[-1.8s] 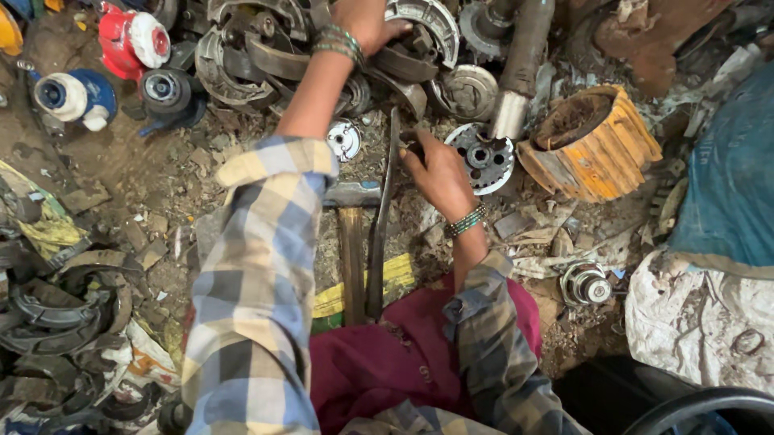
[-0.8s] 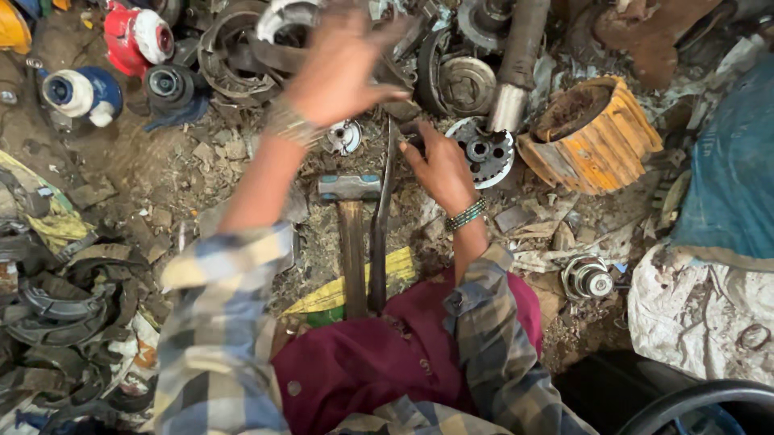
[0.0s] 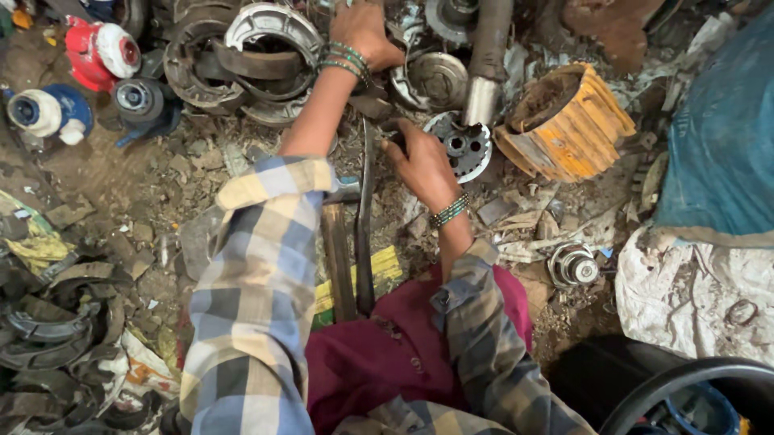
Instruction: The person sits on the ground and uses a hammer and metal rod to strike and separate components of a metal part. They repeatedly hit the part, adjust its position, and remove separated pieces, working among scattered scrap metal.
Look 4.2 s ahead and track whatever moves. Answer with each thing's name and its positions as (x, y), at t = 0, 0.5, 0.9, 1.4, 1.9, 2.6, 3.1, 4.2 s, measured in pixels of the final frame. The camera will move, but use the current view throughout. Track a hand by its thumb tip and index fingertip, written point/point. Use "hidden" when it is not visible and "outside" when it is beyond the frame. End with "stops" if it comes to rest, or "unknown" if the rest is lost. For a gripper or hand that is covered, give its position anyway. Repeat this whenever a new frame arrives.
grey curved brake shoe: hidden hidden hidden hidden (394, 74) (317, 88) (270, 97) (288, 129)
ribbed grey brake shoe: (403, 82) (387, 92) (413, 68) (397, 75) (409, 106) (410, 64) (416, 81) (365, 75)
rusty brown brake shoe: hidden (351, 84) (329, 125) (324, 126) stops
left hand: (407, 58)/(384, 5) (341, 99)/(351, 56) (300, 119)/(329, 94) (367, 113)/(354, 97) (375, 79)/(374, 64) (288, 65)/(271, 56) (263, 133)/(224, 109) outside/(102, 401)
right hand: (386, 144)/(395, 127) (376, 162)/(381, 146) (405, 125)/(418, 96) (394, 135)/(409, 101) (396, 131)/(410, 107) (431, 104)/(450, 87) (436, 97)/(451, 87) (364, 109)/(378, 68)

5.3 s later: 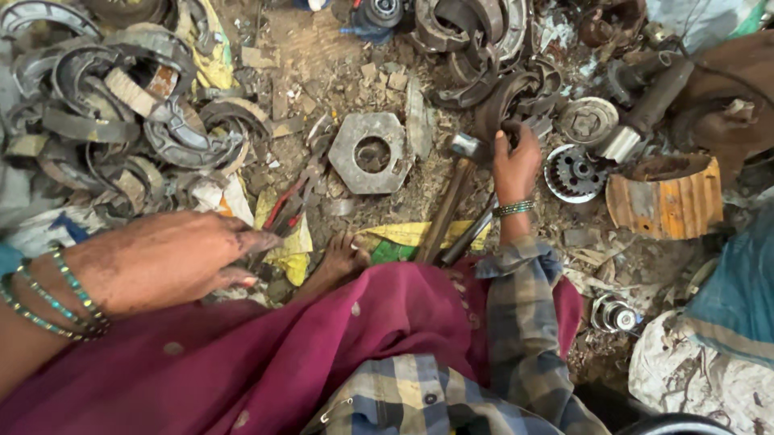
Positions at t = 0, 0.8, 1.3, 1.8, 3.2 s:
dark grey arched brake shoe: hidden hidden outside outside (458, 61)
left hand: (252, 284)/(279, 240) (307, 86)/(309, 80) outside outside outside
right hand: (498, 135)/(508, 125) (530, 134)/(535, 133) (525, 144)/(530, 142) stops

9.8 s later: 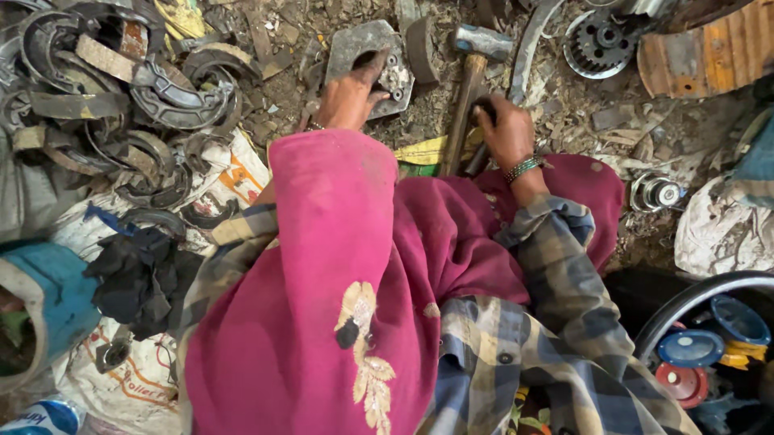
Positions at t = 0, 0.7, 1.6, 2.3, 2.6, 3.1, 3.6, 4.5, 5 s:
blue-headed hammer with wooden handle: (472, 79) (473, 76) (488, 82) (406, 99) (450, 89) (458, 55) (407, 89) (501, 55) (426, 61)
long curved metal rod: (518, 87) (473, 85) stops
small silver metal part: (393, 77) (379, 62) (371, 93) stops
left hand: (382, 102)/(380, 56) (373, 86)/(359, 49) (366, 120)/(347, 102) (359, 127)/(354, 108) (374, 124)/(355, 110) (370, 122)/(357, 110) (358, 119)/(355, 111) (372, 117)/(355, 97) (356, 114)/(354, 91)
right hand: (478, 109)/(484, 103) (454, 133)/(484, 107) (475, 130)/(489, 113) (427, 147)/(444, 110) (444, 135)/(475, 107) (450, 114)/(500, 77) (432, 136)/(450, 105) (489, 93)/(533, 59) (444, 116)/(467, 92)

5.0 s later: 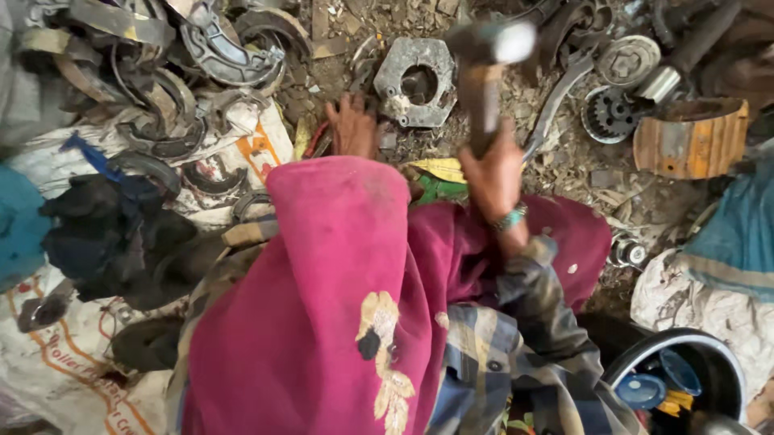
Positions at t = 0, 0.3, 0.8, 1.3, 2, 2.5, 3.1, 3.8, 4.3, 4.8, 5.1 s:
blue-headed hammer with wooden handle: (485, 85) (678, 107) (625, 76) (458, 103) (473, 96) (507, 102) (628, 98) (533, 98) (701, 83) (518, 77) (703, 116)
left hand: (374, 119)/(378, 96) (391, 124)/(378, 108) (379, 127)/(373, 119) (379, 118)/(378, 111) (372, 120)/(371, 115) (378, 123)/(375, 116) (380, 122)/(376, 117) (375, 112)/(370, 105) (386, 120)/(371, 102) (366, 122)/(366, 114) (376, 123)/(371, 113)
right hand: (464, 141)/(490, 125) (552, 125)/(580, 115) (550, 100)/(622, 79) (451, 150)/(475, 130) (464, 148)/(488, 127) (470, 142)/(491, 127) (499, 108)/(531, 85) (470, 139)/(490, 121) (608, 92)/(680, 59) (493, 142)/(513, 120) (592, 112)/(661, 89)

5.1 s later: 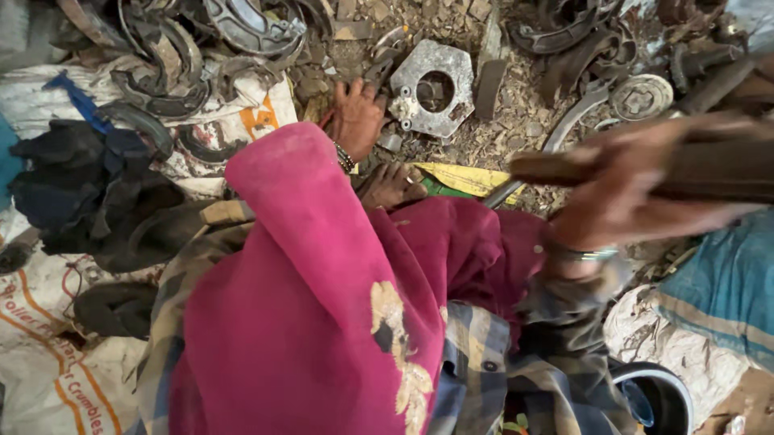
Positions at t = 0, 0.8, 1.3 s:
blue-headed hammer with wooden handle: (714, 169) (469, 133) (471, 135)
left hand: (384, 116)/(381, 105) (376, 110)/(379, 98) (393, 142)/(378, 101)
right hand: (608, 145)/(678, 136) (456, 180)/(478, 162) (456, 181)/(482, 159)

